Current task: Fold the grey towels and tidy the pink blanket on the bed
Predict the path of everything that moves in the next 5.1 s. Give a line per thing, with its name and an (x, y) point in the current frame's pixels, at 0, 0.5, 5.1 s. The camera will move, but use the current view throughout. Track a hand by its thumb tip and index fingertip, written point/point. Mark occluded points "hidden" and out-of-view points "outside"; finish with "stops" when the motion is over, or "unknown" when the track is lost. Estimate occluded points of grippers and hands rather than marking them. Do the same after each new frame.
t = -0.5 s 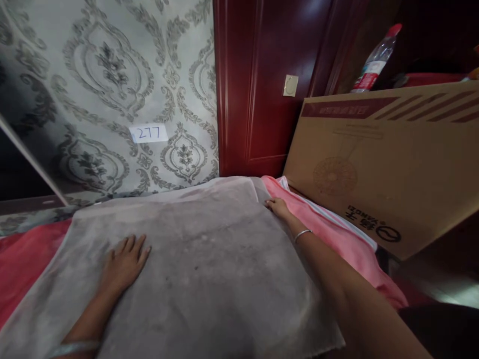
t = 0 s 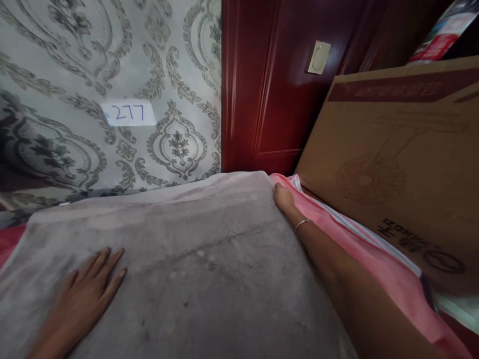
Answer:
grey towel with white label: (183, 269) (171, 279) (193, 287)
right hand: (275, 191)/(274, 191) (288, 212)/(286, 206) (259, 184)/(260, 176)

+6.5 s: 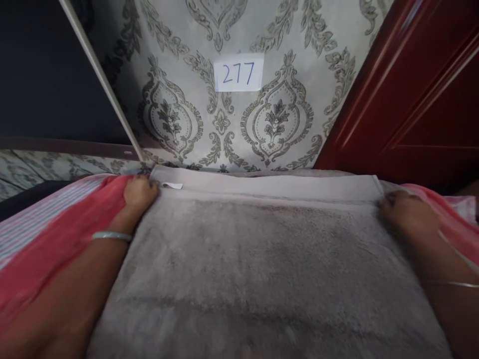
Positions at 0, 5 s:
grey towel with white label: (262, 274) outside
left hand: (163, 180)/(152, 174) outside

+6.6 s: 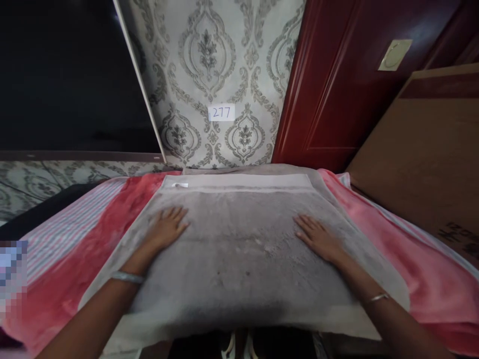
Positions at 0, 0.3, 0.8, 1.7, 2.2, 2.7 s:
grey towel with white label: (241, 244) (241, 244) (241, 244) (241, 244) (257, 245) (247, 248)
left hand: (187, 224)/(187, 211) (173, 206)/(169, 199) unknown
right hand: (298, 234)/(294, 220) (307, 212)/(309, 204) (305, 197)/(305, 191) unknown

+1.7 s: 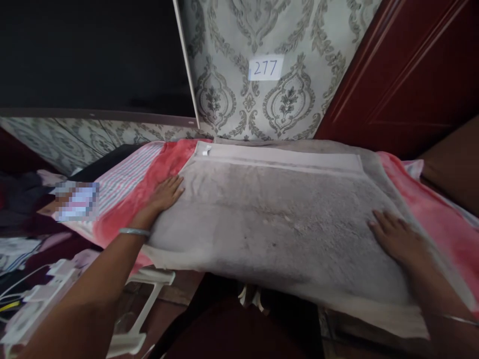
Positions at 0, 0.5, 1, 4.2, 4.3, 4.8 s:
grey towel with white label: (277, 217) (282, 219) (275, 219) (280, 222) (278, 223) (265, 221)
left hand: (186, 189)/(186, 179) (170, 191)/(171, 185) (172, 195)/(172, 185) (162, 194)/(163, 195) (162, 195)/(163, 196) (172, 193)/(171, 190)

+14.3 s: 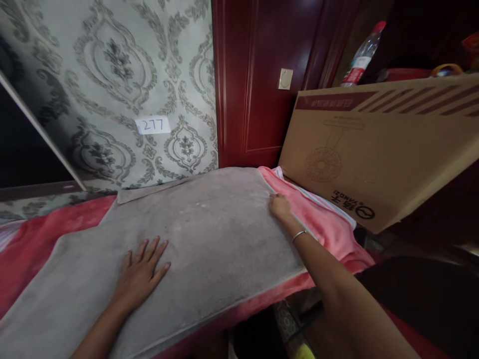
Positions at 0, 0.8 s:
grey towel with white label: (168, 269) (209, 253)
left hand: (166, 263)/(166, 244) (157, 268)/(155, 247)
right hand: (269, 201)/(268, 199) (241, 218)/(243, 209)

